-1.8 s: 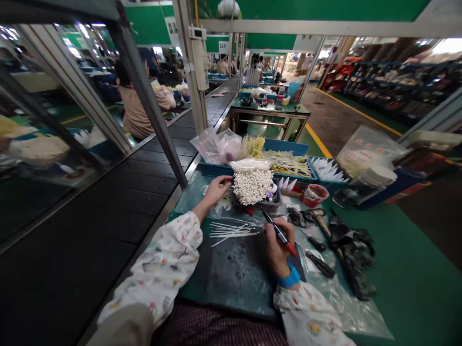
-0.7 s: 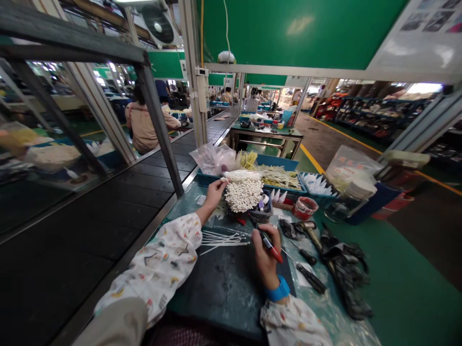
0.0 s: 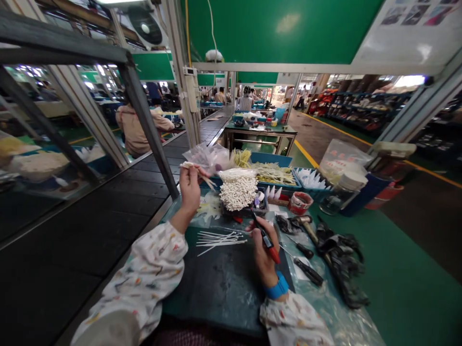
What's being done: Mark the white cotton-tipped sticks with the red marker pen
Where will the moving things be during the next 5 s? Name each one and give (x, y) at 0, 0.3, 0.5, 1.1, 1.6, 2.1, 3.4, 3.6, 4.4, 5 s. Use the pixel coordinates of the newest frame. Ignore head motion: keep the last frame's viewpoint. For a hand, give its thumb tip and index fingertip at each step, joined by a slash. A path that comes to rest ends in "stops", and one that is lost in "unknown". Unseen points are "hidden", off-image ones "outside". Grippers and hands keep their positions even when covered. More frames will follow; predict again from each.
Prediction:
red and black marker pen: (266, 239) (268, 240) (259, 237) (257, 236) (259, 235) (257, 235) (259, 236) (259, 236) (258, 252) (256, 252)
small bunch of white cotton-tipped sticks: (199, 173) (224, 224) (228, 235) (228, 233) (230, 232) (228, 230) (229, 233) (227, 231) (224, 227) (224, 228)
left hand: (198, 167)/(201, 171) (233, 214)/(233, 221) (238, 226)/(237, 236) (236, 232)/(234, 246) (236, 232)/(234, 244) (234, 230)/(233, 242) (235, 235)/(232, 250) (234, 233)/(231, 245) (231, 228)/(225, 241) (230, 228)/(225, 240)
right hand: (255, 229)/(256, 220) (260, 226)/(259, 219) (246, 225)/(248, 221) (240, 229)/(248, 224) (241, 227)/(251, 224) (239, 228)/(250, 225) (238, 230)/(247, 225) (240, 229)/(250, 227) (243, 239)/(243, 234) (242, 239)/(241, 239)

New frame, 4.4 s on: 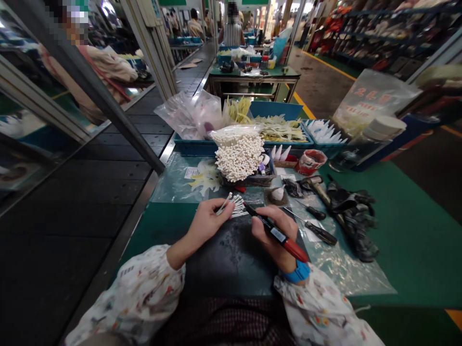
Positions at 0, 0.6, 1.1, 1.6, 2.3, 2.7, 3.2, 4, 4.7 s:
red and black marker pen: (277, 234) (273, 232) (266, 215) (260, 210) (270, 212) (271, 211) (268, 212) (271, 212) (279, 225)
small bunch of white cotton-tipped sticks: (226, 204) (226, 205) (232, 210) (213, 194) (232, 210) (229, 220) (229, 222) (230, 223) (232, 248)
left hand: (235, 204)/(229, 219) (234, 204)/(230, 218) (238, 209)/(238, 220) (223, 193)/(228, 197) (243, 208)/(245, 218) (246, 213)/(247, 222) (248, 218)/(240, 233) (248, 222)/(250, 233) (246, 230)/(237, 240)
right hand: (254, 218)/(254, 213) (252, 218)/(252, 219) (245, 204)/(253, 200) (247, 201)/(253, 203) (247, 202)/(259, 202) (246, 204)/(259, 202) (245, 206)/(258, 203) (245, 207)/(257, 203) (249, 221)/(265, 219)

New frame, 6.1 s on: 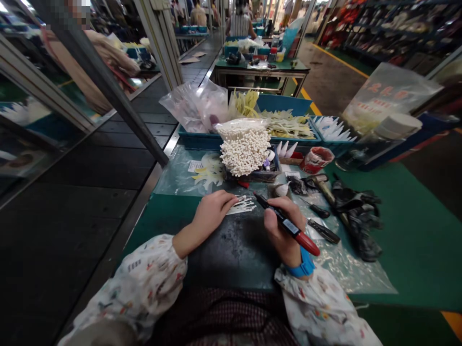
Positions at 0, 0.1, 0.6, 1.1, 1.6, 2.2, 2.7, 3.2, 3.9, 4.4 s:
red and black marker pen: (287, 224) (286, 222) (284, 220) (279, 225) (276, 228) (276, 228) (290, 212) (309, 215) (290, 210) (292, 208)
small bunch of white cotton-tipped sticks: hidden hidden hidden (218, 144) (219, 147) (208, 131) (207, 147) (219, 171) (249, 194) (248, 199)
left hand: (237, 199)/(237, 202) (236, 201)/(235, 200) (224, 173)/(223, 171) (226, 148)/(225, 148) (226, 147)/(222, 149) (214, 128)/(214, 132) (203, 136)/(204, 137) (214, 156)/(215, 157) (254, 197)/(253, 207) (256, 200)/(255, 209)
right hand: (267, 210)/(266, 207) (267, 208)/(267, 205) (267, 208)/(266, 205) (261, 211)/(260, 209) (259, 215)/(257, 212) (258, 215)/(256, 212) (274, 200)/(279, 192) (290, 195)/(304, 195) (265, 196)/(279, 192) (266, 195)/(279, 191)

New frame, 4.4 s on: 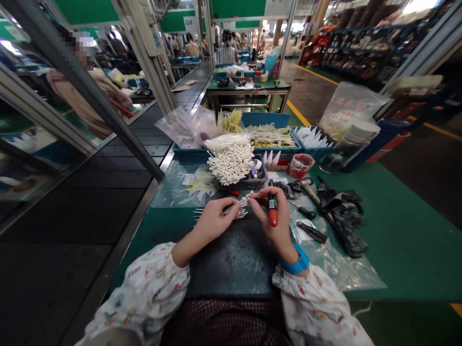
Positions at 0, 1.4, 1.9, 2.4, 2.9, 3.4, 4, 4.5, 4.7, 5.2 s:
red and black marker pen: (273, 210) (271, 209) (269, 207) (279, 200) (277, 202) (269, 207) (267, 209) (267, 228) (264, 225) (273, 208)
right hand: (250, 200)/(261, 195) (246, 200)/(258, 197) (245, 202)/(256, 198) (253, 196)/(267, 194) (251, 198)/(265, 193) (247, 201)/(261, 198) (251, 199)/(259, 198) (250, 215)/(251, 212) (249, 212)/(248, 211) (259, 197)/(260, 186)

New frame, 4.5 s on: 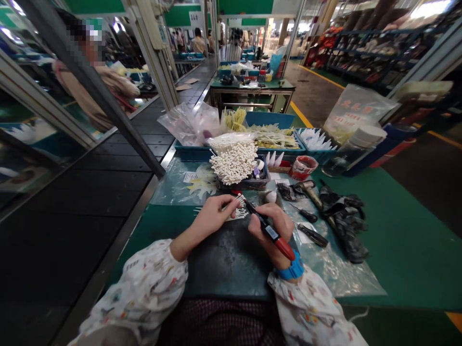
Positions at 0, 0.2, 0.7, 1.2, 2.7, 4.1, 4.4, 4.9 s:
red and black marker pen: (270, 231) (266, 227) (276, 210) (265, 209) (274, 221) (274, 233) (240, 207) (250, 205)
left hand: (241, 201)/(236, 215) (243, 204)/(237, 218) (241, 202)/(236, 216) (241, 204)/(243, 211) (235, 203)/(239, 202) (216, 157)/(213, 157) (210, 154)/(209, 154) (206, 153)/(206, 154)
right hand: (252, 216)/(253, 213) (251, 214)/(250, 213) (262, 199)/(263, 187) (247, 201)/(256, 200) (257, 208)/(258, 205) (257, 213)/(255, 208) (234, 204)/(233, 200) unknown

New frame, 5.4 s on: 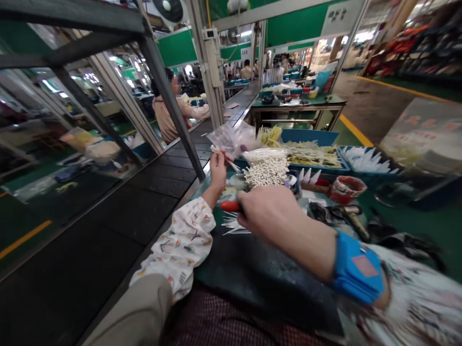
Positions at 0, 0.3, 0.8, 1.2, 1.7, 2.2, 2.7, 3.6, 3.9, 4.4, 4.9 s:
red and black marker pen: (289, 211) (300, 210) (294, 217) (288, 222) (286, 224) (287, 222) (289, 221) (286, 222) (293, 223) (292, 224) (282, 227)
small bunch of white cotton-tipped sticks: (225, 159) (235, 178) (254, 215) stops
left hand: (222, 148)/(226, 153) (240, 171)/(244, 177) (264, 214)/(260, 226) (262, 214)/(257, 228) (260, 213)/(255, 226) (260, 213)/(255, 225) (261, 214)/(255, 228) (262, 215)/(256, 229) (261, 216)/(257, 228) (260, 217)/(253, 229) (260, 212)/(256, 224)

